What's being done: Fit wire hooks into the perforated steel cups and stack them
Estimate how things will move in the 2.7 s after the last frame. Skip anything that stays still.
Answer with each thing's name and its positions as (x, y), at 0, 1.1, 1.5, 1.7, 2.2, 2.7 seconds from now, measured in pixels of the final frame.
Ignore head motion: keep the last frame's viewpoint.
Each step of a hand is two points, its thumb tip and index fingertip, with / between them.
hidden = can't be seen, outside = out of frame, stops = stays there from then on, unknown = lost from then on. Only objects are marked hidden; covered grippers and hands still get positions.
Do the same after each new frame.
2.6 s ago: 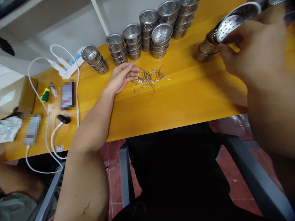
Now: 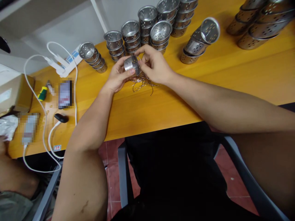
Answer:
perforated steel cup: (132, 65) (133, 67) (132, 67) (130, 64) (121, 62) (124, 65)
thin wire hook: hidden hidden (139, 62) (145, 60) (145, 71) hidden
left hand: (137, 68)/(132, 60) (132, 71)/(132, 61) (131, 70)/(131, 61) (131, 69)/(129, 61) (129, 64)/(116, 53) (133, 70)/(119, 58)
right hand: (127, 67)/(135, 60) (128, 61)/(131, 61) (128, 59)/(134, 58) (133, 52)/(140, 49) (139, 71)/(142, 72) (134, 88)/(127, 77)

